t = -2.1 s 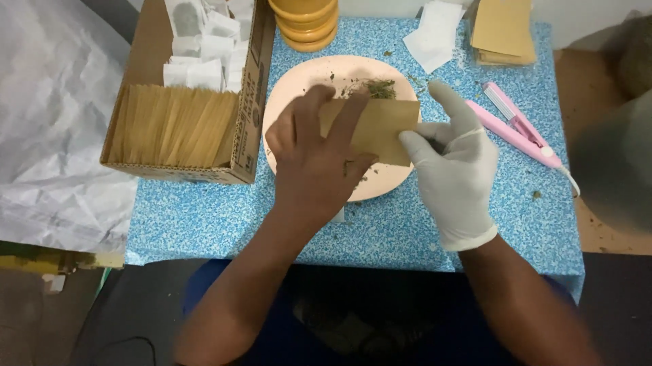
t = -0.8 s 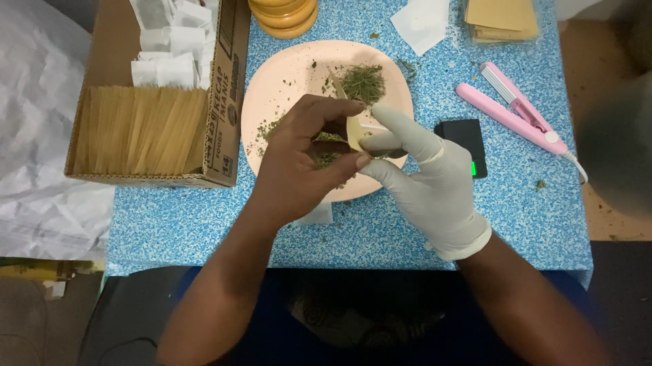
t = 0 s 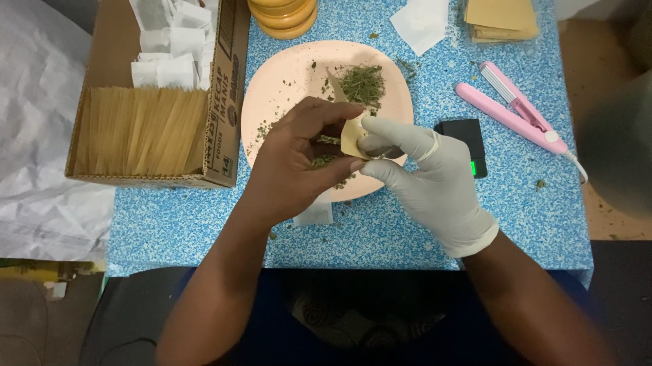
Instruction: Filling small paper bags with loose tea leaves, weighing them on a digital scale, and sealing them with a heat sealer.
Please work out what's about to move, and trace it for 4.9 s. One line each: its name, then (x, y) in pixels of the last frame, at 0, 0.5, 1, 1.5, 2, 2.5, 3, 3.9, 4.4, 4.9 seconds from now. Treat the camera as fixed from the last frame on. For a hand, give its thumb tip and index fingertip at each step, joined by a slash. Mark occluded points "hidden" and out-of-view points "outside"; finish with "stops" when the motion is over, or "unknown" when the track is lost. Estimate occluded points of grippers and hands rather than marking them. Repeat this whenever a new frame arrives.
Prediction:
brown paper pouch: (349, 126) (351, 134) (347, 122) (352, 124) (358, 133) (364, 134) (365, 135) (354, 146) (336, 164) (339, 176)
left hand: (362, 160)/(360, 109) (357, 152)/(356, 123) (336, 144)/(338, 124) (361, 153)/(355, 138) (329, 133)/(331, 128) (323, 128)/(326, 127) (315, 122)/(318, 126) (298, 171)/(326, 97) (340, 195)/(356, 119) (332, 208)/(361, 143)
right hand: (360, 166)/(368, 122) (376, 143)/(367, 141) (387, 149)/(361, 142) (379, 133)/(383, 147) (378, 146)/(378, 140) (377, 152)/(374, 140) (377, 165)/(365, 143) (397, 137)/(385, 84) (378, 145)/(368, 163) (368, 164)/(360, 184)

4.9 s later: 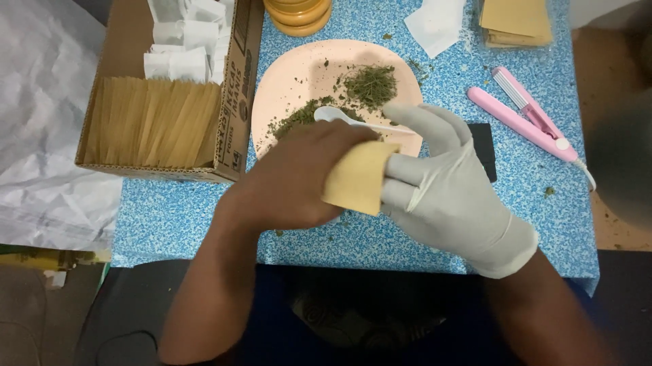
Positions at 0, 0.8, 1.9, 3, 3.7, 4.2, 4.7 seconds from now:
brown paper pouch: (352, 175) (362, 183) (294, 130) (337, 128) (357, 136) stops
white filled tea bag: (323, 200) (323, 200) (323, 200) (424, 128) (430, 122) stops
left hand: (344, 207)/(376, 143) (331, 207)/(373, 144) (305, 170)/(305, 92) (331, 157)/(334, 90) (351, 177)/(355, 100) (358, 178)/(357, 101) (356, 179)/(356, 100)
right hand: (384, 163)/(374, 183) (438, 151)/(377, 124) (383, 149)/(374, 124) (460, 113)/(458, 123) (462, 108)/(458, 117) (464, 104)/(456, 108) (463, 108)/(448, 102)

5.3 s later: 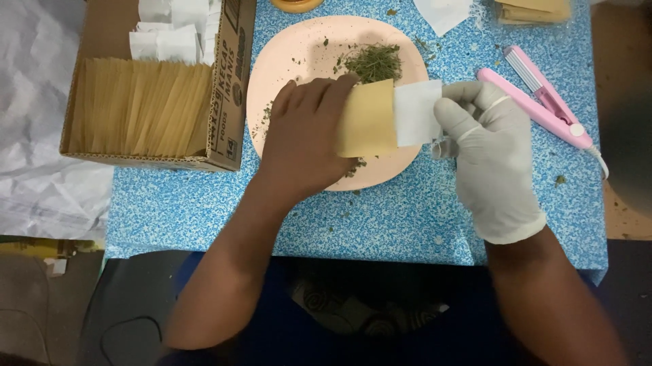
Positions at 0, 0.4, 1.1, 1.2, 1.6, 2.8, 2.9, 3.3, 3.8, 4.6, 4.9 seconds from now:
brown paper pouch: (360, 121) (364, 126) (366, 132) (368, 137) (373, 162) (378, 193) (378, 193) (376, 195) (379, 195) (369, 167) (375, 172)
white filled tea bag: (410, 114) (410, 123) (409, 129) (410, 133) hidden hidden hidden hidden hidden hidden hidden
left hand: (356, 166)/(354, 82) (362, 166)/(359, 87) (362, 170)/(367, 95) (367, 176)/(372, 99) (371, 198)/(389, 124) (363, 223)/(420, 160) (363, 222)/(422, 159) (362, 221)/(415, 172) (363, 224)/(422, 156) (355, 202)/(402, 123) (359, 207)/(411, 132)
right hand: (438, 108)/(434, 103) (419, 122)/(425, 115) (444, 126)/(432, 97) (441, 134)/(418, 121) (411, 146)/(410, 165) (423, 173)/(433, 184) (424, 176)/(431, 184) (418, 185)/(414, 189) (426, 177)/(447, 196) (411, 222)/(402, 177) (410, 188)/(413, 187)

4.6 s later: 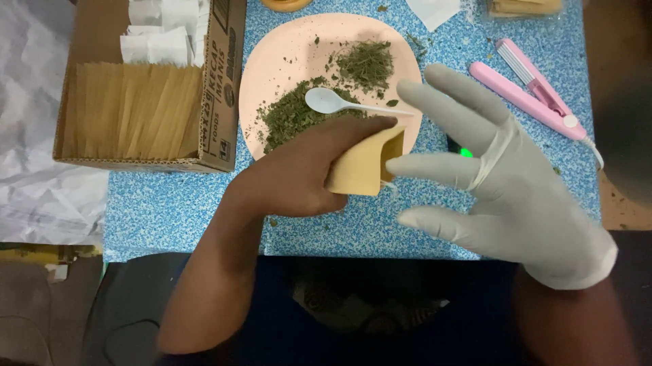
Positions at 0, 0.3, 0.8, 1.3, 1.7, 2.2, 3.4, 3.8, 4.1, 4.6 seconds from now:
brown paper pouch: (361, 166) (367, 170) (378, 195) (398, 216) (384, 192) (377, 191) (381, 104) (380, 130) (377, 122) (367, 118)
left hand: (348, 201)/(392, 121) (352, 206)/(402, 129) (364, 224)/(416, 162) (389, 239)/(442, 185) (368, 224)/(426, 156) (365, 223)/(424, 152) (376, 122)/(348, 60) (369, 117)/(368, 115) (356, 105)/(354, 119) (349, 99)/(354, 104)
right hand: (401, 220)/(392, 174) (400, 185)/(403, 184) (402, 175)/(410, 165) (438, 199)/(379, 156) (455, 195)/(435, 171) (394, 223)/(397, 206) (400, 124)/(399, 88) (407, 125)/(405, 108) (425, 114)/(420, 93) (518, 114)/(532, 98)

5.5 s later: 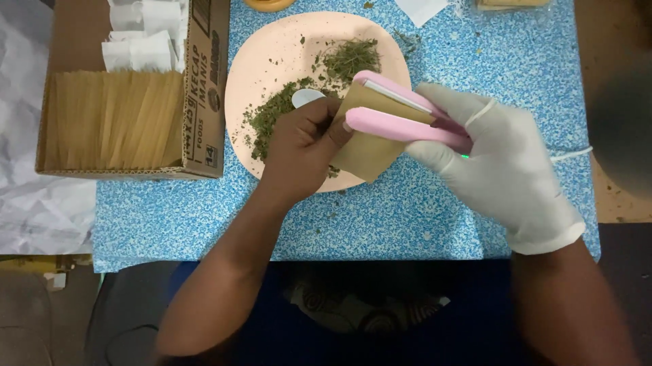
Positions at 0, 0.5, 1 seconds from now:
right hand: (415, 147)/(419, 86) (415, 142)/(415, 99) (411, 132)/(417, 126)

